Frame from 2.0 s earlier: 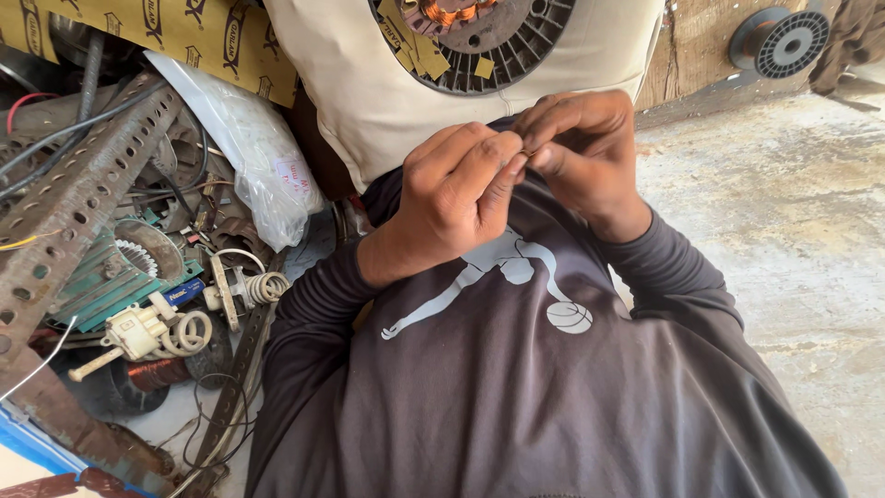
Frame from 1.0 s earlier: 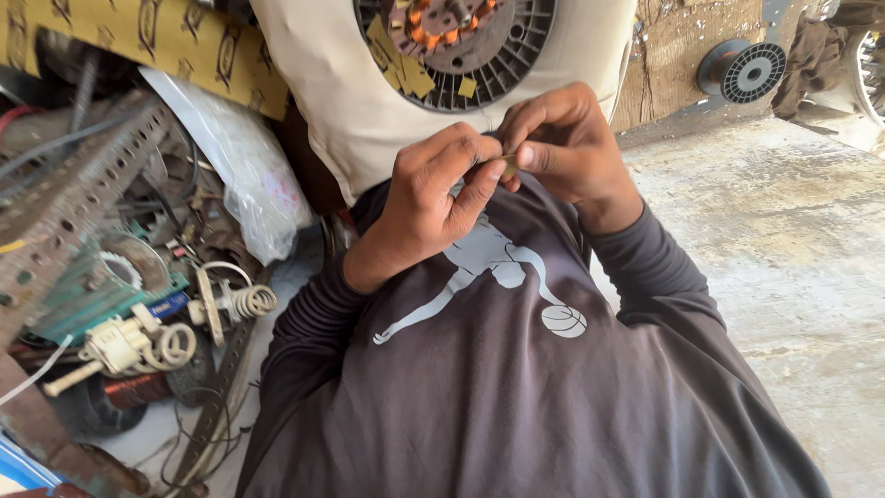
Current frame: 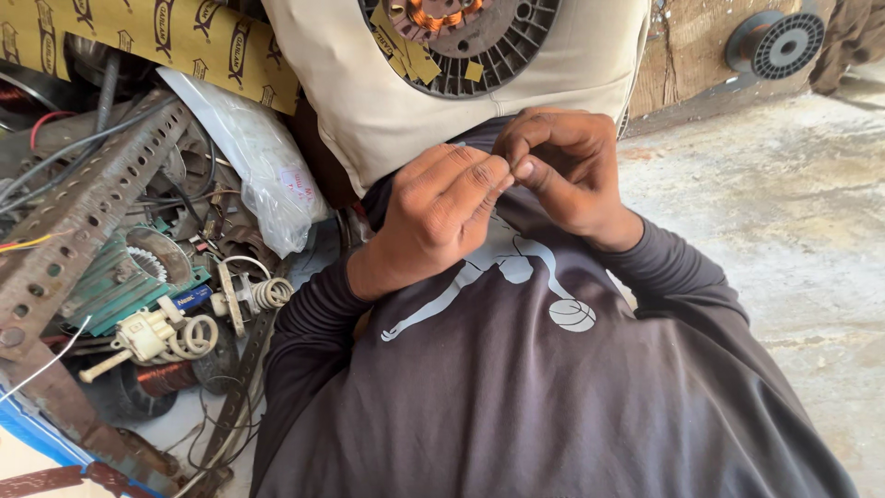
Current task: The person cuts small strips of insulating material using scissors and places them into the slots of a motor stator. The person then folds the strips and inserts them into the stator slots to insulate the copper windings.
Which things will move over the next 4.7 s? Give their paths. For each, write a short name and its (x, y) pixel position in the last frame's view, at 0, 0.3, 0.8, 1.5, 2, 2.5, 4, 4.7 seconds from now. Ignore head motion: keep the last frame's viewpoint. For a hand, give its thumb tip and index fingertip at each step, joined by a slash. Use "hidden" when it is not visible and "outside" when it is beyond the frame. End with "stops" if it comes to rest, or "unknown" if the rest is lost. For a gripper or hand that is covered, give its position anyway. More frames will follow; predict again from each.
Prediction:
small yellow insulation strip: (508, 163) (505, 159) (504, 159) (495, 151) (479, 128) (481, 111) hidden hidden
left hand: (504, 174)/(500, 165) (500, 149)/(492, 150) (498, 148)/(488, 151) (491, 142)/(485, 145) (472, 117)/(472, 122) (486, 113)/(470, 122) (500, 161)/(488, 167) (492, 147)/(483, 156)
right hand: (512, 165)/(512, 168) (515, 154)/(507, 156) (513, 161)/(505, 157) (502, 155)/(495, 150) (484, 140)/(487, 131) (489, 126)/(495, 117) (509, 170)/(505, 161) (500, 146)/(502, 143)

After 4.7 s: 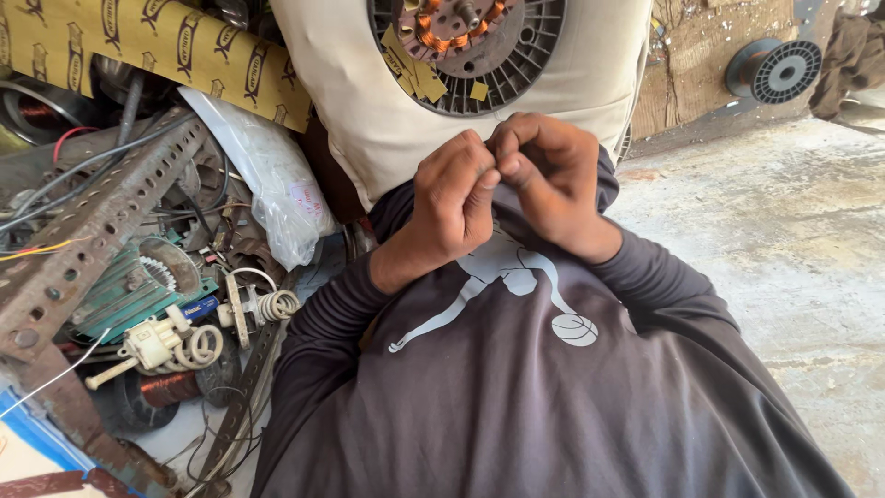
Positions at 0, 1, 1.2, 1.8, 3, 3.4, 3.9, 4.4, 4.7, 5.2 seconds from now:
motor stator with copper windings: (456, 24) (456, 24) (456, 24) (456, 24) outside outside outside outside outside outside
small yellow insulation strip: hidden (483, 137) (480, 134) (480, 138) (485, 28) (464, 9) hidden hidden hidden hidden
left hand: (497, 154)/(488, 163) (498, 146)/(476, 133) (491, 137)/(478, 129) (480, 142)/(466, 147) outside outside outside (469, 39)/outside (451, 31)/outside (457, 34)/outside
right hand: (504, 154)/(506, 152) (505, 145)/(503, 139) (500, 147)/(504, 130) (500, 133)/(505, 135) (499, 18)/outside outside outside (488, 20)/outside (483, 32)/outside (490, 51)/outside

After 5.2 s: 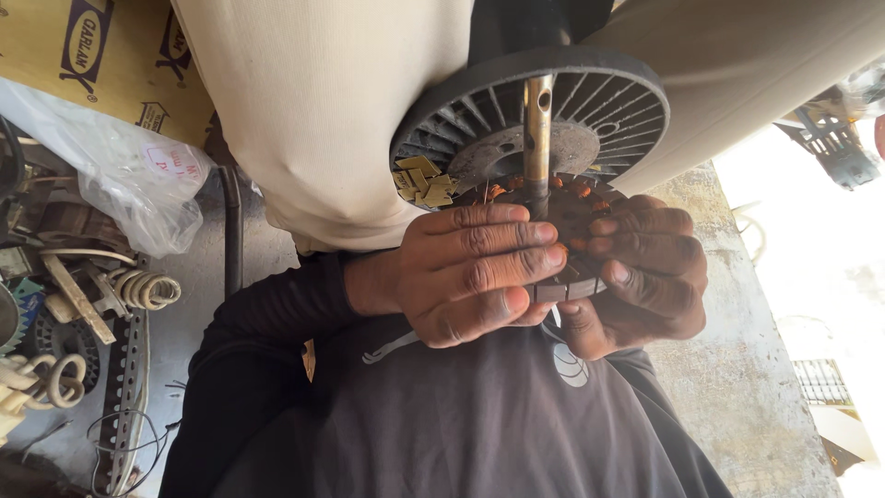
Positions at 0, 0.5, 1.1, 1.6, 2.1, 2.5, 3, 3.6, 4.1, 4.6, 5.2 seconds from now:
motor stator with copper windings: (553, 235) (573, 257) (613, 314) (582, 297) stops
small yellow insulation strip: hidden hidden hidden hidden hidden (537, 308) (516, 259) (536, 296) (544, 337) (568, 381) (573, 382)
left hand: (545, 299)/(525, 291) (562, 293)/(551, 228) (560, 317)/(545, 265) (483, 343)/(478, 326) (483, 325)/(478, 328) (493, 293)/(482, 279) (500, 260)/(498, 245) (547, 320)/(521, 302) (558, 358)/(542, 342) (573, 393)/(562, 388) (586, 407)/(567, 394)
right hand: (564, 301)/(611, 270) (591, 284)/(638, 252) (650, 338)/(685, 332) (499, 274)/(515, 275) (508, 279)/(520, 282) (534, 309)/(547, 319) (529, 281)/(547, 267) (543, 289)/(543, 277) (563, 321)/(553, 308) (573, 380)/(568, 364) (567, 369)/(563, 364)

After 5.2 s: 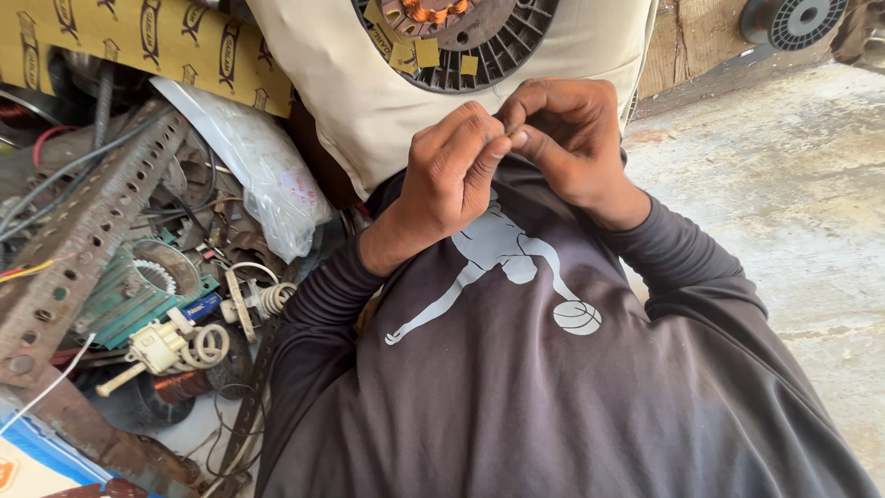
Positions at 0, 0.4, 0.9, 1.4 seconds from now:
small yellow insulation strip: (509, 134) (501, 127) (496, 123) (492, 120)
left hand: (507, 132)/(496, 137) (499, 121)/(491, 131) (500, 121)/(485, 129) (487, 116)/(481, 116)
right hand: (506, 132)/(512, 139) (510, 135)/(503, 131) (508, 123)/(513, 123) (499, 118)/(502, 112)

